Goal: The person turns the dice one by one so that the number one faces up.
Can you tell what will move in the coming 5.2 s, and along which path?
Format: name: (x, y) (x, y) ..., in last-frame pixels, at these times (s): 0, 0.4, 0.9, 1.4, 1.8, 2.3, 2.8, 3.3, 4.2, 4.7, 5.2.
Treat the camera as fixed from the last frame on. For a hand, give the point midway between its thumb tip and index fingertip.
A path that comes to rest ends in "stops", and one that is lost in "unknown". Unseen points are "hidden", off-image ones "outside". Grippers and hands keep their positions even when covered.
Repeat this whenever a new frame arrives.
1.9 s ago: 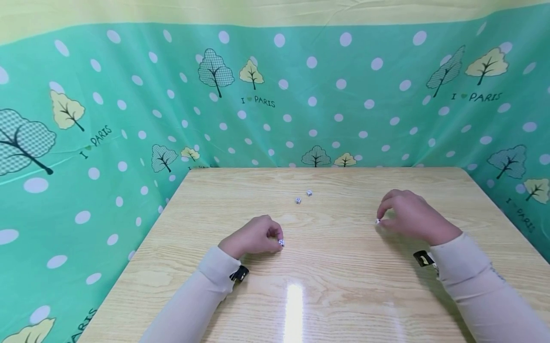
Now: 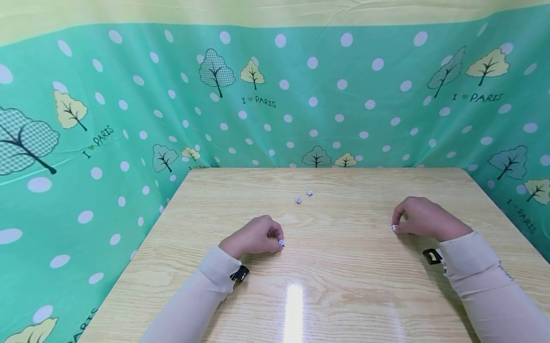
small white die: (309, 192) (309, 192) (309, 192) (309, 192) (309, 192) hidden hidden hidden hidden hidden (346, 249)
right hand: (395, 231) (394, 231) (361, 217) (326, 204) (313, 197) (310, 199) (318, 204) (320, 216) (335, 235) (343, 246) (345, 255)

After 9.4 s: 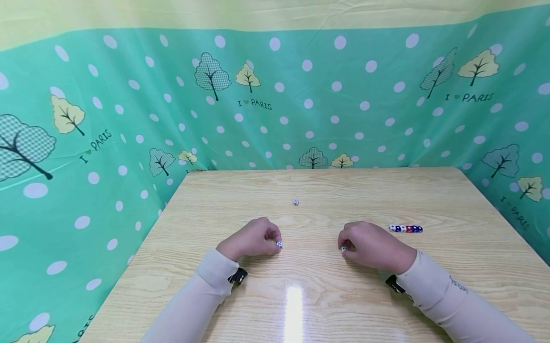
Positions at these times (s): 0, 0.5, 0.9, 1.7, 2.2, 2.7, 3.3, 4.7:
small white die: (344, 249) (340, 249) (342, 249) (343, 249) (342, 249) (345, 248) (355, 234) (383, 224)
right hand: (340, 254) (339, 255) (340, 254) (340, 255) (340, 255) (343, 253) (356, 238) (383, 226)

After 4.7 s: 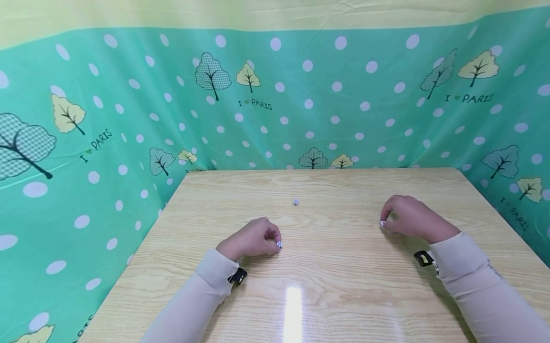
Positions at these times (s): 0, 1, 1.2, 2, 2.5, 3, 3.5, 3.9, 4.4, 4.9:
right hand: (382, 227) (385, 230) (385, 231) (386, 232) (386, 233) (380, 232) (355, 226) (332, 220) (309, 212) (297, 208)

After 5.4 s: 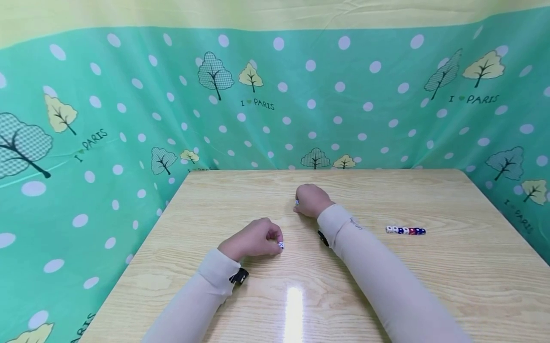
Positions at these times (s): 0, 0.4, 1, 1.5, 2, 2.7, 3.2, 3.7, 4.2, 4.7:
small white die: (297, 202) (296, 204) (311, 221) (331, 228) (344, 242) (349, 250) stops
right hand: (294, 208) (293, 211) (308, 223) (329, 233) (339, 247) (343, 255) stops

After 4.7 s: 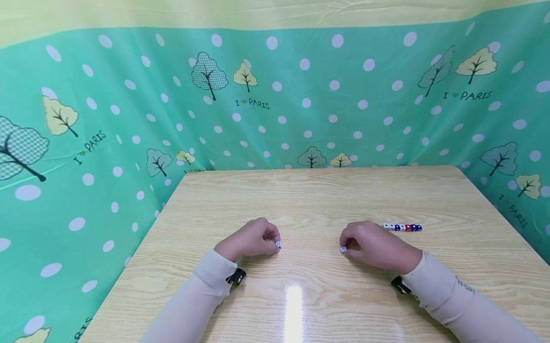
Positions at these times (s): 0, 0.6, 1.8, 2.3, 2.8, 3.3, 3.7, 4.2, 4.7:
small white die: (343, 249) (344, 249) (343, 248) (345, 248) (346, 248) (345, 248) (348, 247) (358, 235) (369, 226)
right hand: (342, 254) (344, 252) (342, 253) (344, 252) (345, 253) (344, 254) (346, 252) (357, 240) (369, 230)

